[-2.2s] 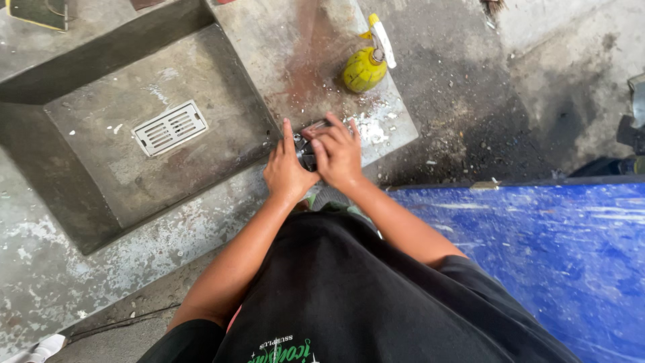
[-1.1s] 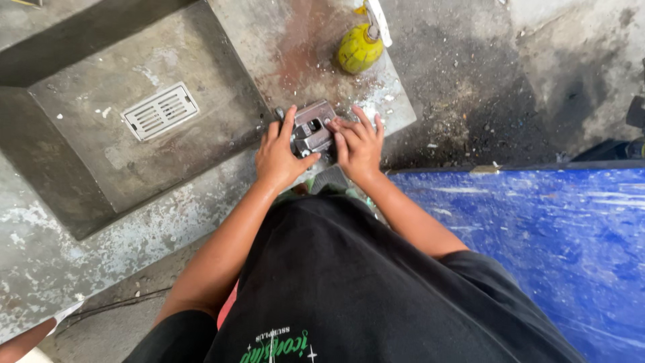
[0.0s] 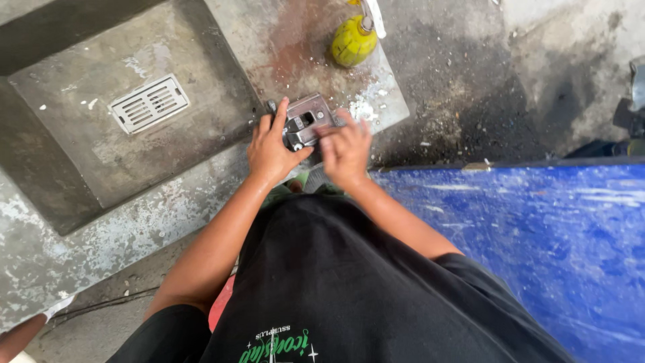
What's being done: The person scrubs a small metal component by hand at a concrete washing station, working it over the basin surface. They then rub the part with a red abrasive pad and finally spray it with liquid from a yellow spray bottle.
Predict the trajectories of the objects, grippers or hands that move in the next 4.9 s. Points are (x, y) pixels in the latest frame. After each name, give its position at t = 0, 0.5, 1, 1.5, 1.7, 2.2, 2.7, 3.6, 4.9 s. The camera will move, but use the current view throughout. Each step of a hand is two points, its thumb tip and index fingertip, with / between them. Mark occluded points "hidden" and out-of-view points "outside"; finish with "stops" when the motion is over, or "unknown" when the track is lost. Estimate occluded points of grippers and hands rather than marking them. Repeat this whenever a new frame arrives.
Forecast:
red abrasive pad: (305, 140) (308, 142) (327, 132) (323, 112) (315, 101) (313, 99) (321, 105) (323, 108) (333, 135)
right hand: (324, 134)/(318, 130) (322, 144)/(312, 139) (320, 149)/(318, 128) (322, 124)/(314, 100) (322, 122)/(315, 100) (319, 114)/(312, 92) (322, 119)/(316, 99) (328, 125)/(321, 105) (337, 140)/(332, 122)

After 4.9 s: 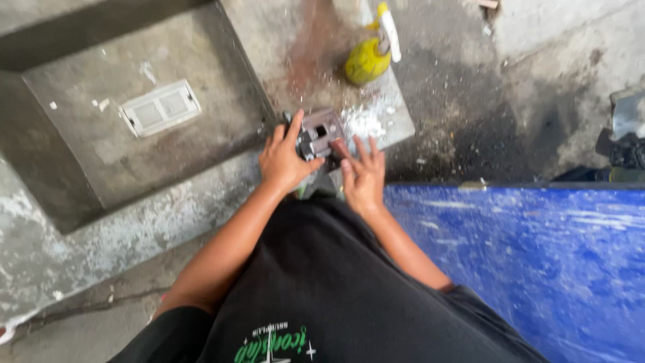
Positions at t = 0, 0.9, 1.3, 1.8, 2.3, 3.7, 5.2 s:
red abrasive pad: (339, 148) (337, 132) hidden hidden hidden hidden hidden
right hand: (343, 154)/(339, 136) (336, 142)/(334, 122) (330, 139)/(328, 120) (335, 140)/(333, 123) (329, 131)/(325, 115) (331, 126)/(326, 116) (319, 132)/(312, 125)

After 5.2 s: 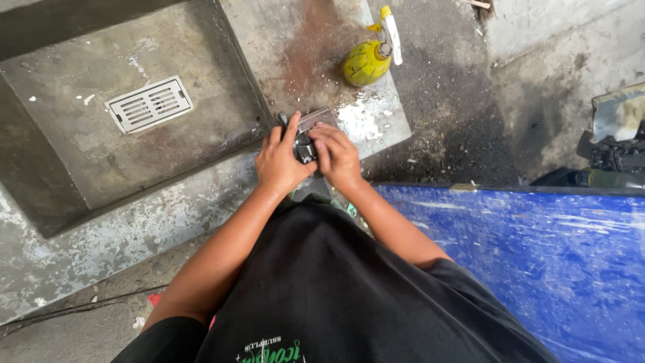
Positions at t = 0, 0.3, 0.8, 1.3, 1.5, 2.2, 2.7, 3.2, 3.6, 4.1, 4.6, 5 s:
left hand: (315, 164)/(297, 110) (319, 166)/(298, 111) (314, 158)/(298, 109) (314, 163)/(269, 107) (314, 152)/(269, 101) stops
right hand: (316, 133)/(309, 126) (324, 128)/(318, 122) (314, 133)/(310, 123) (321, 125)/(316, 115) (305, 135)/(300, 128) (311, 125)/(305, 117) (312, 119)/(309, 115) (321, 129)/(316, 125) (318, 128)/(313, 120) (314, 131)/(310, 127) (317, 117)/(312, 114) (328, 139)/(324, 137)

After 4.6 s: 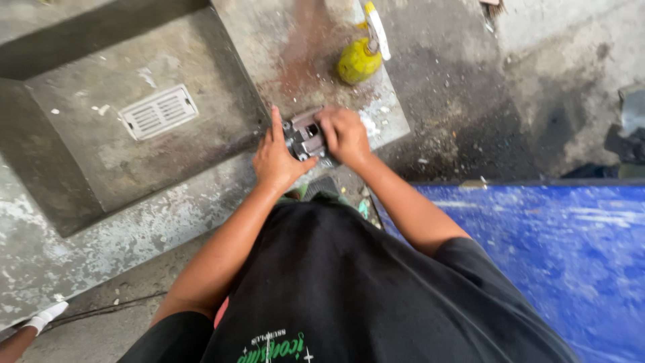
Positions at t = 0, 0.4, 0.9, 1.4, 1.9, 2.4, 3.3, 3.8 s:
right hand: (315, 117)/(311, 115) (327, 139)/(323, 137) (330, 137)/(324, 132) (315, 147)/(308, 143) (322, 144)/(320, 143) (312, 156)/(308, 152) (332, 138)/(326, 135) (320, 145)/(316, 144)

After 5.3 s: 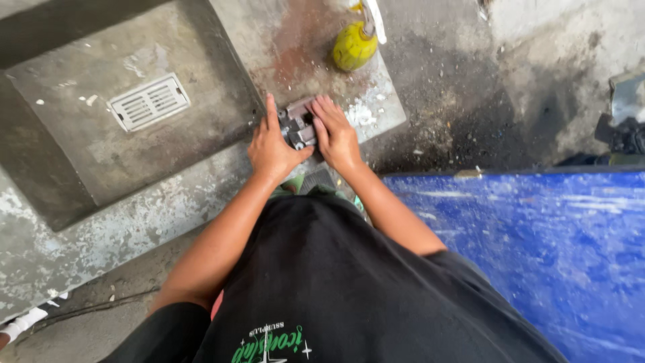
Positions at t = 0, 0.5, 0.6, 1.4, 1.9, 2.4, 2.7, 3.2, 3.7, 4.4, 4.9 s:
red abrasive pad: (313, 106) (325, 115) (326, 117) (303, 107) (314, 91) (312, 110) (310, 124) (316, 126) (304, 122) (312, 119) (305, 114)
left hand: (312, 146)/(264, 88) (310, 150)/(261, 91) (309, 148)/(260, 90) (310, 149)/(262, 88) (314, 148)/(259, 88) (320, 150)/(267, 90) (318, 150)/(267, 89) (320, 151)/(264, 88) (317, 153)/(271, 107) (318, 157)/(285, 113) (318, 143)/(292, 113)
right hand: (313, 113)/(309, 95) (322, 113)/(317, 94) (321, 112)/(317, 94) (304, 106)/(296, 87) (300, 93)/(292, 81) (311, 116)/(302, 96) (312, 131)/(304, 110) (310, 137)/(303, 117) (308, 136)/(297, 116) (302, 135)/(294, 113) (298, 129)/(294, 106)

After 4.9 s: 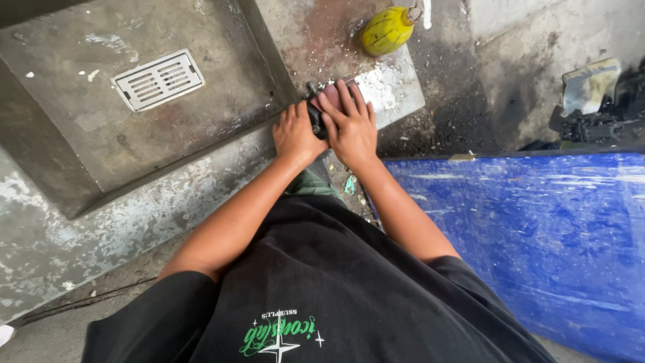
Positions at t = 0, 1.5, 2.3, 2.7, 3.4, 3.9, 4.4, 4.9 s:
small metal component: (321, 111) (339, 98) (317, 111) stops
red abrasive pad: (328, 98) (301, 126) (289, 114) (288, 109) (282, 117) (283, 122) (279, 120) (279, 115)
left hand: (334, 128)/(308, 97) (308, 122)/(309, 117) (286, 124)/(306, 94) (278, 111)/(303, 93) (270, 112)/(294, 98) stops
right hand: (320, 113)/(316, 90) (313, 106)/(306, 95) (328, 65)/(328, 58) (320, 68)/(324, 60) (317, 71)/(324, 61) stops

